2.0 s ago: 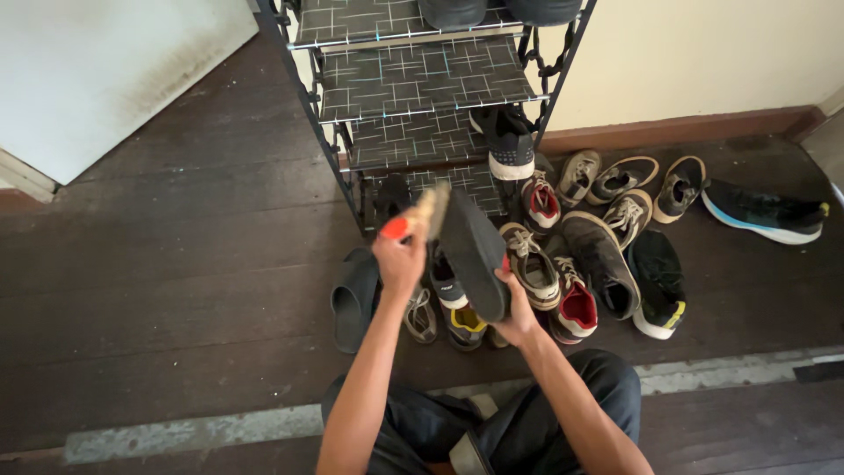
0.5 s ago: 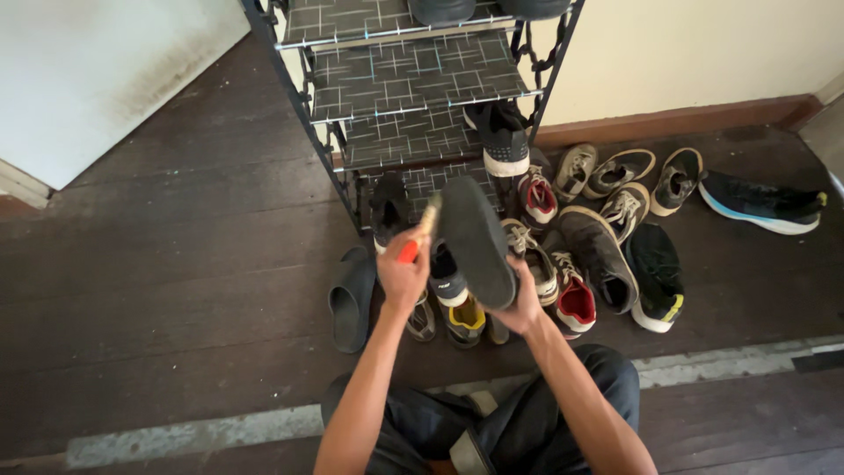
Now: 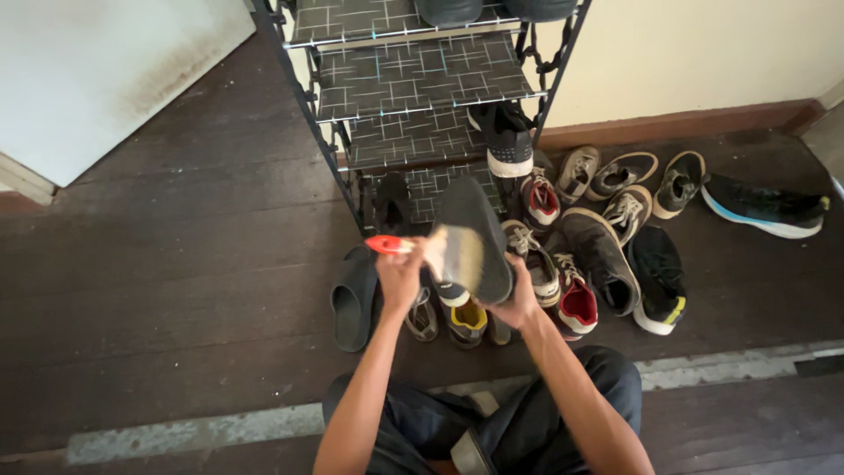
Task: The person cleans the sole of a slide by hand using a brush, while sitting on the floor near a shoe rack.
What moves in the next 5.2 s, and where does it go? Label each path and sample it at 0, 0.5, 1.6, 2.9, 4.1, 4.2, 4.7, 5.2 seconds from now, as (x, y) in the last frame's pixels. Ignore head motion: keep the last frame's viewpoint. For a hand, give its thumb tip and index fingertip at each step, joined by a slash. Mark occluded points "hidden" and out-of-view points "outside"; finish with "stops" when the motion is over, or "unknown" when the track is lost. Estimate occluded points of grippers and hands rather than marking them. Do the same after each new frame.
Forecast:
paintbrush with red-tipped handle: (433, 251) (468, 280) (422, 203) (480, 264) (454, 235) (471, 250) (460, 276) (464, 264)
dark gray slide sandal: (472, 237) (484, 236) (469, 246) (497, 240) (492, 257) (494, 250) (500, 241) (503, 234)
left hand: (428, 246)/(428, 243) (459, 273)/(461, 264) (423, 201)/(424, 196) (477, 259)/(481, 252) (456, 230)/(457, 225) (472, 250)/(472, 243) (449, 264)/(451, 262) (454, 257)/(455, 254)
right hand: (511, 252)/(482, 258) (512, 261)/(486, 262) (483, 288)/(491, 273) (506, 273)/(497, 266) (497, 275)/(494, 266) (504, 267)/(490, 266) (527, 259)/(495, 258) (520, 263)/(502, 253)

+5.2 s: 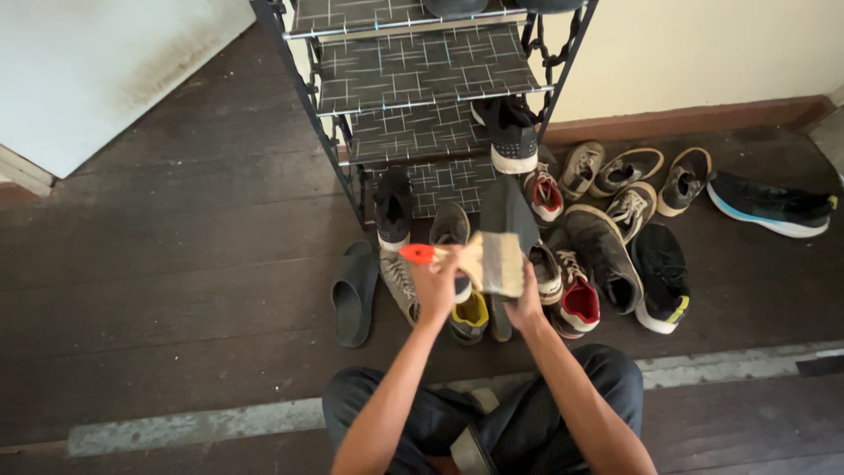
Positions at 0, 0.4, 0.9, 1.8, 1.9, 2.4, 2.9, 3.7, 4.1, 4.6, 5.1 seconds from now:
paintbrush with red-tipped handle: (470, 260) (441, 259) (448, 237) (428, 243) (425, 237) (477, 259) (426, 215) (444, 218) (458, 257) (470, 247) (428, 222)
dark gray slide sandal: (509, 230) (500, 247) (489, 251) (498, 244) (497, 245) (488, 238) (476, 252) (483, 254) (484, 242) (490, 236) (488, 249)
left hand: (459, 252)/(460, 249) (429, 251)/(431, 249) (436, 229)/(437, 226) (416, 233)/(418, 231) (414, 231)/(414, 229) (465, 246)/(467, 246) (416, 211)/(416, 208) (442, 232)/(439, 223) (445, 249)/(449, 242) (465, 262)/(465, 251) (425, 228)/(424, 220)
right hand: (525, 259)/(507, 248) (524, 262)/(498, 263) (513, 266)/(493, 264) (525, 264)/(495, 263) (528, 264)/(494, 264) (519, 261)/(490, 259) (507, 266)/(477, 270) (515, 263)/(486, 270) (520, 258)/(490, 261) (522, 250)/(494, 254) (520, 261)/(486, 264)

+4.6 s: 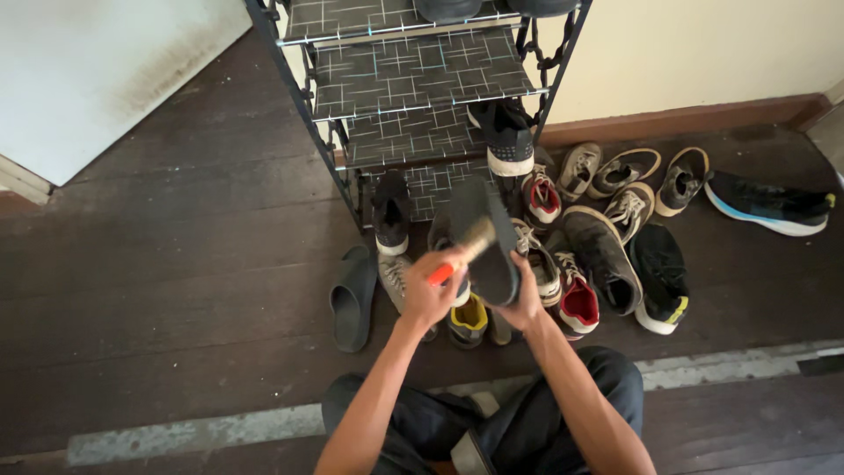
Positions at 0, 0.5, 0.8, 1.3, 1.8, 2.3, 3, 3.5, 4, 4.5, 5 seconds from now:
paintbrush with red-tipped handle: (464, 251) (423, 226) (466, 281) (412, 226) (488, 268) (425, 226) (445, 231) (479, 267) (443, 218) (437, 235) (482, 279)
dark gray slide sandal: (484, 240) (483, 253) (495, 241) (470, 267) (479, 249) (471, 268) (482, 253) (491, 241) (477, 270) (482, 257) (490, 242)
left hand: (460, 266)/(460, 254) (420, 232)/(418, 224) (463, 276)/(464, 273) (410, 224)/(410, 217) (482, 273)/(486, 266) (421, 222)/(420, 216) (439, 221)/(440, 218) (475, 259)/(476, 255) (445, 228)/(443, 221) (426, 229)/(427, 222) (473, 278)/(476, 270)
right hand: (516, 253)/(489, 258) (514, 265)/(481, 268) (519, 253)/(488, 256) (499, 279)/(470, 280) (516, 266)/(488, 270) (496, 276)/(475, 283) (491, 283)/(500, 276) (505, 269)/(499, 262) (498, 281)/(483, 282) (508, 266)/(484, 270) (520, 261)/(490, 264)

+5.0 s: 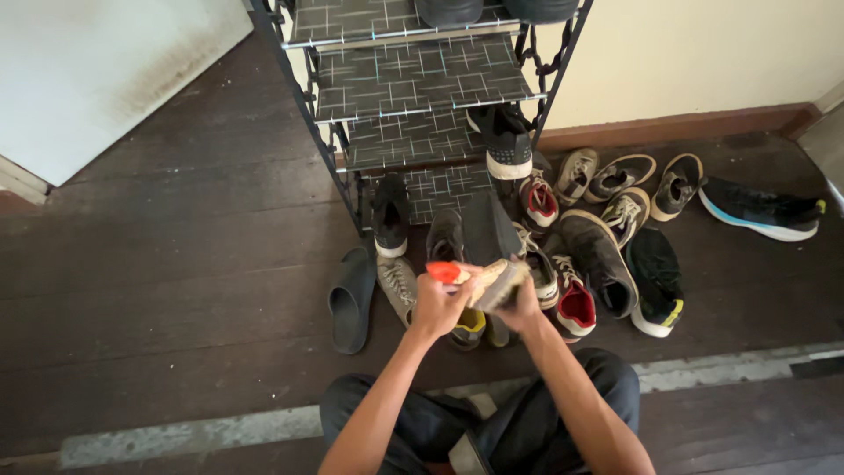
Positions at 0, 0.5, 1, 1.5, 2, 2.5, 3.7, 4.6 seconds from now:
paintbrush with red-tipped handle: (484, 280) (436, 238) (447, 257) (467, 293) (417, 210) (428, 238) (416, 225) (437, 237)
dark gray slide sandal: (491, 243) (486, 252) (488, 241) (491, 245) (482, 262) (488, 255) stops
left hand: (474, 279)/(478, 271) (433, 242)/(433, 234) (439, 250)/(441, 246) (460, 280)/(462, 279) (418, 228)/(414, 214) (426, 243)/(427, 234) (401, 218)/(402, 215) (433, 227)/(435, 223)
right hand: (520, 262)/(491, 265) (520, 265)/(489, 266) (520, 257)/(489, 257) (515, 262)/(488, 266) (513, 271)/(481, 276) (518, 263)/(483, 267) (491, 279)/(490, 282) (481, 290)/(518, 268)

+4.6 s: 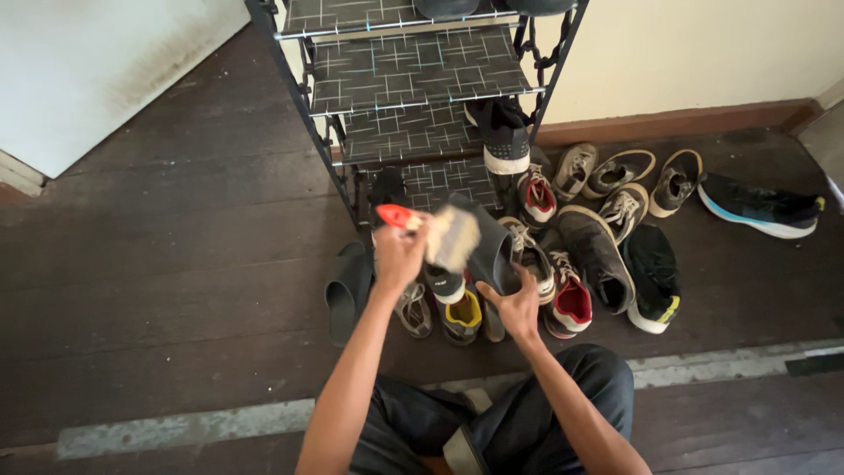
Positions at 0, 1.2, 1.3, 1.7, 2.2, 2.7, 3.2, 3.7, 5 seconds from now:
paintbrush with red-tipped handle: (435, 232) (435, 212) (436, 216) (433, 209) (433, 237) (437, 272) (419, 278) (411, 237) (496, 237)
left hand: (431, 222)/(433, 218) (436, 221)/(434, 215) (437, 226)/(435, 219) (436, 219)/(432, 214) (438, 238)/(439, 231) (462, 231)/(450, 245) (433, 229)/(430, 242) (407, 206)/(414, 204) (495, 240)/(499, 232)
right hand: (479, 287)/(516, 265) (490, 283)/(523, 246) (490, 282)/(521, 243) (490, 284)/(523, 244) (499, 280)/(539, 250) (487, 288)/(532, 252) (523, 274)/(494, 279) (511, 278)/(511, 274) (491, 280)/(510, 269)

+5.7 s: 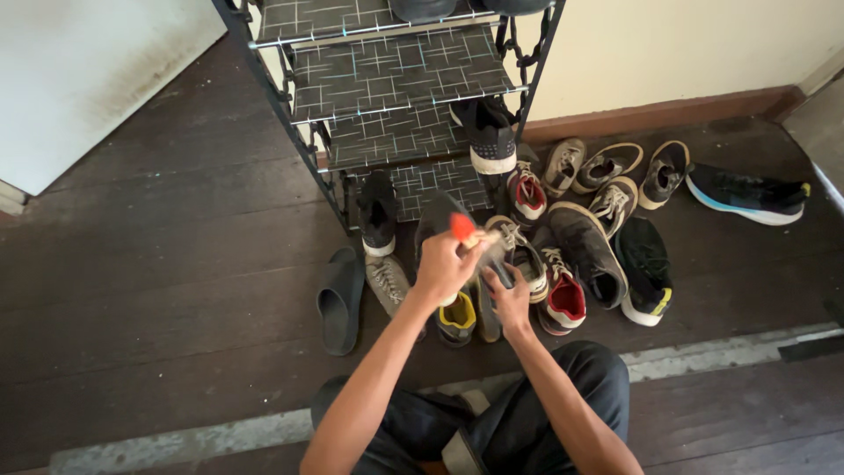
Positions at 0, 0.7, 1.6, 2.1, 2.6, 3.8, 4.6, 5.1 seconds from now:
paintbrush with red-tipped handle: (475, 240) (486, 248) (455, 230) (464, 237) (467, 251) (463, 242) (415, 249) (442, 245)
dark gray slide sandal: (462, 232) (465, 235) (477, 245) (477, 253) (483, 238) (482, 248) (496, 260) (488, 253)
left hand: (481, 242)/(482, 231) (483, 251)/(488, 241) (459, 219)/(459, 216) (464, 235)/(464, 230) (473, 266)/(475, 248) (466, 237)/(463, 230) (425, 246)/(418, 240) (446, 245)/(437, 230)
right hand: (487, 274)/(499, 268) (488, 277)/(500, 269) (498, 268)/(507, 259) (504, 259)/(509, 258) (513, 240)/(516, 236) (517, 251)/(514, 250) (555, 237)/(517, 240) (486, 253)/(512, 219)

